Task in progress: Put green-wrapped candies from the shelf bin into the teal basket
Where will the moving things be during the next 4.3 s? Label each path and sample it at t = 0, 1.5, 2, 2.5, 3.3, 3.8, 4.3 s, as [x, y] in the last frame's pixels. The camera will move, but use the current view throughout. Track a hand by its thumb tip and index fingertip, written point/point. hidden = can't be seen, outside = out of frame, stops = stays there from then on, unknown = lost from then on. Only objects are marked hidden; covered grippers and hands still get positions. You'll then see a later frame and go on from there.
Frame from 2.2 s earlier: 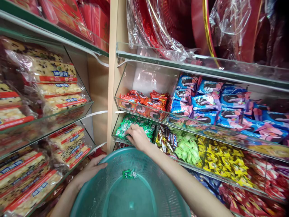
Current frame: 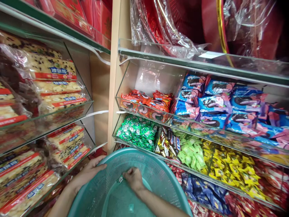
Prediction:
teal plastic basket: [130, 187] [128, 195] [128, 194] [129, 196] [129, 197] [128, 196] [128, 194]
green-wrapped candy: hidden [137, 133] [138, 132] [134, 140] [132, 183] hidden hidden

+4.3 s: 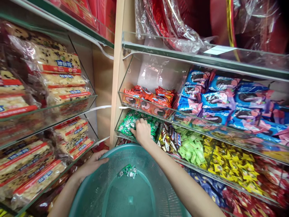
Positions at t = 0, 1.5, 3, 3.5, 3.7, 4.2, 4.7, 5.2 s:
green-wrapped candy: hidden hidden hidden [139, 127] [140, 122] [129, 161] [135, 168] hidden
right hand: [132, 129]/[136, 125] [132, 175]/[131, 169] [138, 129]/[141, 129] [139, 128]/[141, 131] [141, 124]/[142, 126] [133, 160]/[133, 165] [138, 167]/[137, 172] [137, 161]/[137, 164]

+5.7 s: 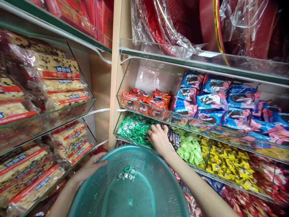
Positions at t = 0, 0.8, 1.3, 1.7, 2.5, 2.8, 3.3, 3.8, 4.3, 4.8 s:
teal plastic basket: [129, 184] [129, 176] [129, 175] [128, 182] [128, 177] [128, 176] [128, 175] [129, 170] [129, 168] [126, 168]
green-wrapped candy: hidden [150, 133] [147, 131] [133, 170] hidden hidden hidden hidden hidden hidden
right hand: [148, 135]/[150, 135] [150, 132]/[151, 137] [150, 135]/[148, 134] [134, 170]/[135, 171] [125, 176]/[128, 177] [110, 186]/[115, 186] [117, 184]/[120, 186] [129, 169]/[128, 171] [131, 167]/[131, 169] [143, 139]/[143, 139]

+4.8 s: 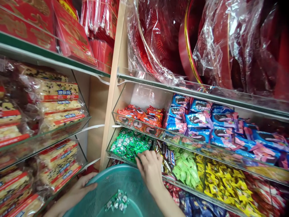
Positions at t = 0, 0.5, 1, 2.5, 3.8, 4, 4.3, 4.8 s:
teal plastic basket: [118, 194] [117, 196] [118, 203] [120, 203] [117, 199] stops
green-wrapped candy: hidden [139, 150] [134, 168] [125, 195] hidden hidden hidden hidden
right hand: [137, 158]/[138, 158] [138, 152]/[139, 157] [139, 175]/[135, 173] [127, 203]/[124, 198] [123, 147]/[127, 144] stops

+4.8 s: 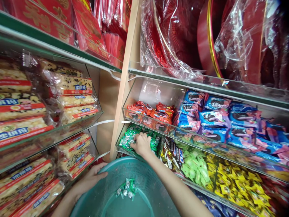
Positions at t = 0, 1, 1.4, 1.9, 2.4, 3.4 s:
teal plastic basket: [126, 190] [129, 200] [129, 196] [126, 193] [126, 191] [127, 200]
green-wrapped candy: [134, 142] [123, 186] hidden hidden hidden hidden
green-wrapped candy: hidden hidden hidden hidden [130, 139] [130, 186]
right hand: [132, 143]/[134, 141] [123, 190]/[124, 184] [121, 192]/[125, 182] [132, 141]/[131, 141] [131, 142]/[131, 140] [132, 182]/[132, 185]

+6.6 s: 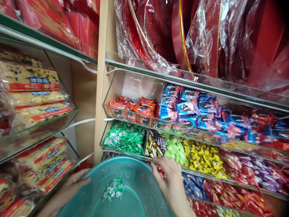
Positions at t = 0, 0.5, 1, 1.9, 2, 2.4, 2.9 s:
teal plastic basket: [118, 189] [117, 186] [118, 187] [117, 194] [116, 196] [115, 197] [116, 194]
green-wrapped candy: hidden hidden [137, 139] [132, 189] [132, 190] [127, 184] [123, 184]
right hand: [152, 165]/[150, 163] [137, 143]/[137, 144] [139, 141]/[138, 144] [138, 192]/[133, 190] [138, 192]/[133, 190] [133, 185]/[129, 183] [129, 184]/[128, 183]

